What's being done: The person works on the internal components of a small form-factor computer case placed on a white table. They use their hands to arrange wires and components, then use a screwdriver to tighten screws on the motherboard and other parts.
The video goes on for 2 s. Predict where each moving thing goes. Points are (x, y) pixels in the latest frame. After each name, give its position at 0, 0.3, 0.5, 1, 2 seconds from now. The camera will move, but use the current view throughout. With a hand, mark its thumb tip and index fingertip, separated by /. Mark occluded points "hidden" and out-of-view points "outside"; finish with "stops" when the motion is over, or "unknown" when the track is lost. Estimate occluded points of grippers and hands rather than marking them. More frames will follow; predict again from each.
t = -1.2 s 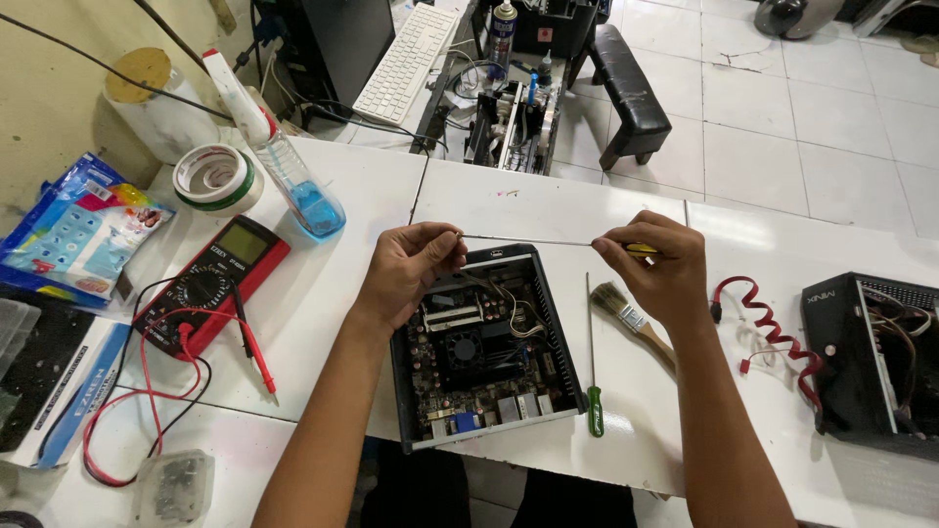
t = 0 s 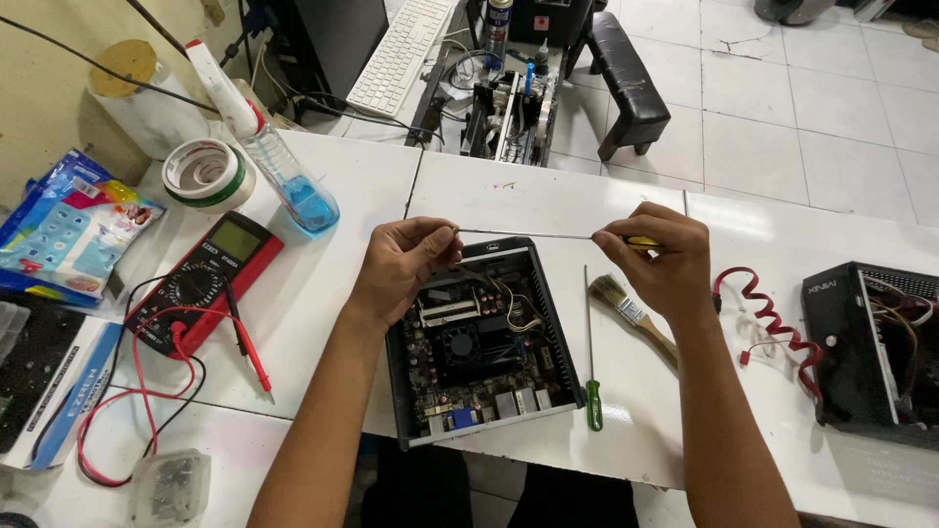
left hand: (449, 238)/(459, 237) (450, 239)/(458, 237) (452, 238)/(460, 237) (461, 243)/(463, 243) (437, 221)/(439, 221)

